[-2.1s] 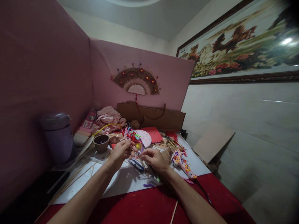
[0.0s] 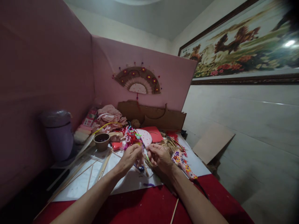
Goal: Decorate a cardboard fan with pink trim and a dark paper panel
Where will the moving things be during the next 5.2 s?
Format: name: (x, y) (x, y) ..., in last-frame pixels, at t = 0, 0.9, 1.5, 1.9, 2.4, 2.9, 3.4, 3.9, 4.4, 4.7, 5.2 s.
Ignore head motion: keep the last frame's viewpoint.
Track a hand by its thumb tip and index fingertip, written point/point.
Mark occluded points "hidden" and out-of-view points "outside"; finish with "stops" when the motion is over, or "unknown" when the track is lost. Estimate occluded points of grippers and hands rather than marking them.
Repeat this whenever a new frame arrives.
left hand: (144, 146)/(142, 154) (145, 149)/(144, 161) (144, 148)/(142, 158) (144, 148)/(143, 159) (145, 149)/(144, 160) (144, 150)/(143, 152) (145, 150)/(146, 153) (146, 152)/(145, 160) (139, 147)/(135, 156) (144, 153)/(145, 156) (145, 154)/(146, 159)
right hand: (150, 146)/(147, 150) (145, 151)/(145, 152) (146, 151)/(149, 154) (145, 150)/(148, 154) (145, 152)/(145, 154) (152, 143)/(152, 153) (151, 146)/(151, 150) (148, 148)/(148, 151) (146, 150)/(147, 149) stops

